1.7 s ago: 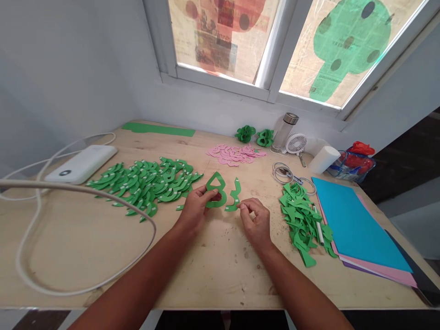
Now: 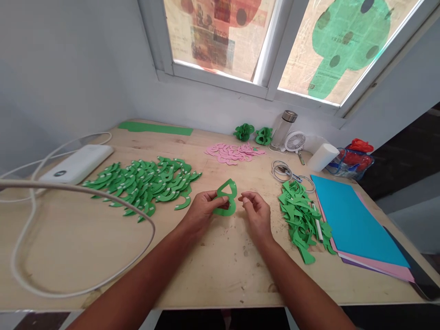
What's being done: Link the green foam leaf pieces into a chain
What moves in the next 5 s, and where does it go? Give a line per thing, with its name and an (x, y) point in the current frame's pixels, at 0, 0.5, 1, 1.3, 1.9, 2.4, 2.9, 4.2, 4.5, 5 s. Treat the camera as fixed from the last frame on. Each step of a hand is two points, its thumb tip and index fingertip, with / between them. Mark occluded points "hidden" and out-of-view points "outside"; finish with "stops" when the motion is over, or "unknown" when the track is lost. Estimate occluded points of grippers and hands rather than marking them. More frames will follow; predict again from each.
green B-shaped foam leaf piece: (227, 197) (234, 207) (224, 198) (223, 196) (225, 193) (231, 189) (232, 191) (230, 189) (226, 187) (231, 191)
wavy green foam leaf strip: (232, 204) (237, 213) (237, 213) (236, 213) (235, 213) (233, 213) (232, 211) (233, 210) (231, 209) (236, 203)
left hand: (230, 198)/(231, 201) (237, 208)/(238, 212) (230, 198)/(230, 198) (228, 196)/(228, 198) (223, 194)/(224, 185) (231, 201)/(234, 200) (231, 203)/(231, 205) (229, 200)/(229, 202) (227, 196)/(225, 197) (232, 200)/(232, 201)
right hand: (245, 200)/(240, 197) (245, 199)/(240, 202) (244, 200)/(242, 205) (243, 201)/(240, 205) (243, 201)/(240, 205) (240, 203)/(237, 207) (240, 204)/(237, 205) (245, 203)/(243, 208) (243, 204)/(238, 204) (238, 204)/(236, 208)

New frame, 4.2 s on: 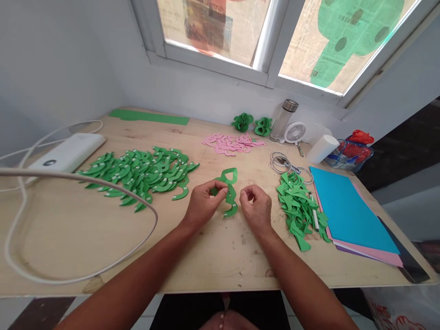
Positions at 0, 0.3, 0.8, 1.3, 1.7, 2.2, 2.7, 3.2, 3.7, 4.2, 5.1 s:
green B-shaped foam leaf piece: (228, 180) (224, 178) (229, 181) (229, 179) (223, 176) (220, 176) (218, 177) (223, 178) (218, 178) (223, 178) (226, 180)
wavy green foam leaf strip: (231, 201) (229, 199) (234, 193) (231, 189) (232, 185) (231, 185) (232, 185) (232, 186) (229, 187) (234, 183) (236, 187)
left hand: (228, 190)/(227, 192) (225, 186)/(223, 188) (230, 190)/(230, 192) (231, 190)/(227, 192) (230, 192)/(226, 186) (229, 193)/(224, 185) (226, 190)/(224, 189) (231, 192)/(231, 196) (232, 193)/(227, 199) (230, 195)/(231, 201) (230, 197)/(233, 200)
right hand: (244, 194)/(241, 199) (242, 195)/(236, 194) (236, 194)/(234, 199) (235, 194)/(234, 199) (236, 195)/(234, 199) (235, 194)/(234, 199) (237, 193)/(235, 198) (237, 193)/(235, 198) (236, 194)/(235, 197) (235, 196)/(234, 201) (236, 197)/(233, 202)

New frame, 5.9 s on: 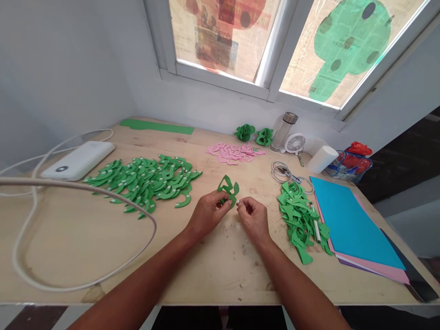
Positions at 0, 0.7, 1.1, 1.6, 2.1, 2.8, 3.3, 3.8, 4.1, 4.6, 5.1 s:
wavy green foam leaf strip: (234, 194) (231, 194) (239, 189) (238, 188) (241, 189) (244, 195) (245, 194) (244, 193) (246, 194) (239, 188) (234, 185)
right hand: (240, 205)/(237, 209) (236, 204)/(234, 210) (243, 199)/(240, 204) (245, 198)/(243, 200) (236, 206)/(231, 209) (236, 207)/(234, 211) (237, 207)/(234, 211) (236, 206)/(234, 212) (236, 206)/(235, 212) (237, 207)/(235, 212) (250, 201)/(247, 199)

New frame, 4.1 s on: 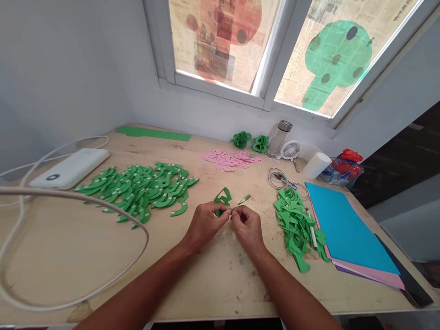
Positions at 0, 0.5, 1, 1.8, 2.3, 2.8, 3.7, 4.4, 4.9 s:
green B-shaped foam leaf piece: (223, 198) (219, 195) (215, 192) (219, 194) (220, 194) (230, 210) (239, 214) (237, 219) (230, 215)
wavy green foam leaf strip: (243, 201) (236, 195) (231, 192) (235, 196) (248, 192) (240, 196) (249, 191) (243, 195) (242, 194)
left hand: (228, 212)/(233, 215) (229, 209)/(229, 215) (227, 205)/(226, 213) (230, 209)/(229, 217) (232, 209)/(232, 214) (235, 219)/(238, 223) (235, 208)/(236, 210) (235, 209)/(244, 213) (236, 209)/(240, 216)
right hand: (233, 213)/(232, 219) (234, 214)/(232, 219) (247, 208)/(244, 206) (251, 201)/(244, 203) (248, 201)/(247, 202) (241, 208)/(238, 205) (249, 201)/(249, 201) (242, 206)/(240, 205) (244, 205)/(242, 206)

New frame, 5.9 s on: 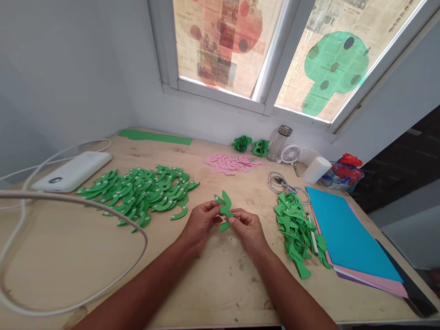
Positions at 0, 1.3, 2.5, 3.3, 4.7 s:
green B-shaped foam leaf piece: (222, 208) (227, 206) (228, 211) (228, 211) (233, 217)
wavy green foam leaf strip: (226, 210) (231, 207) (230, 209) (230, 208) (234, 213)
left hand: (227, 207)/(223, 212) (227, 207)/(229, 209) (228, 207)/(229, 212) (228, 208)/(229, 212) (234, 214)/(234, 219)
right hand: (229, 220)/(226, 220) (232, 215)/(229, 215) (231, 217)/(229, 218) (232, 217)/(229, 217) (239, 211)/(233, 213)

